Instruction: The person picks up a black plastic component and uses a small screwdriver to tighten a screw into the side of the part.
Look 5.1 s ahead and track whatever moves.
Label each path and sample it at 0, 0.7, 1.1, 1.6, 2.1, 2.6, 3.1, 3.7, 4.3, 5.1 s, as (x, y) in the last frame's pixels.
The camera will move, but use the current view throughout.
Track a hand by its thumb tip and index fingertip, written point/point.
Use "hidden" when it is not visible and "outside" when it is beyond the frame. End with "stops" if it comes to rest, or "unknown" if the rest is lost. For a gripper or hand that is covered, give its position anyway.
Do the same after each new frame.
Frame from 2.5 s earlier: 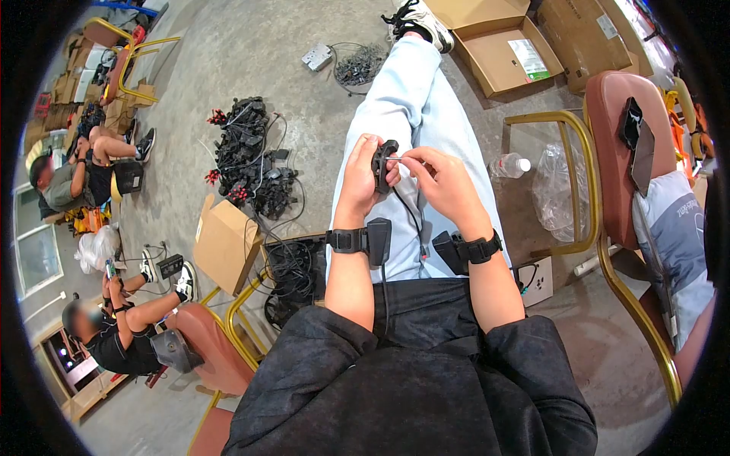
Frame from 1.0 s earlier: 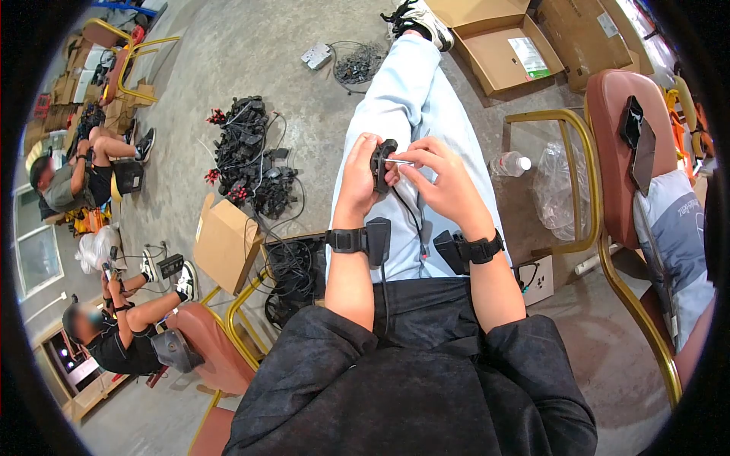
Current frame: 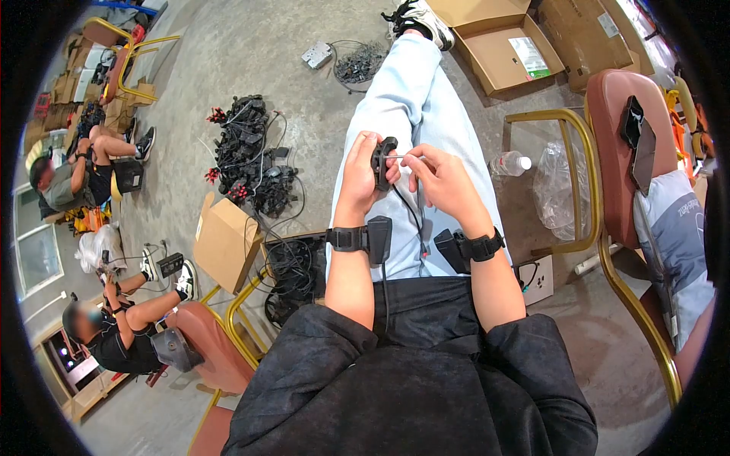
right hand: (409, 162)/(406, 166) (409, 159)/(406, 158) (409, 161)/(408, 162) (409, 163)/(410, 160) (404, 162)/(399, 161) (407, 159)/(406, 155) (407, 161)/(399, 164) (401, 156)/(394, 173) (408, 154)/(406, 178) (410, 151)/(411, 181)

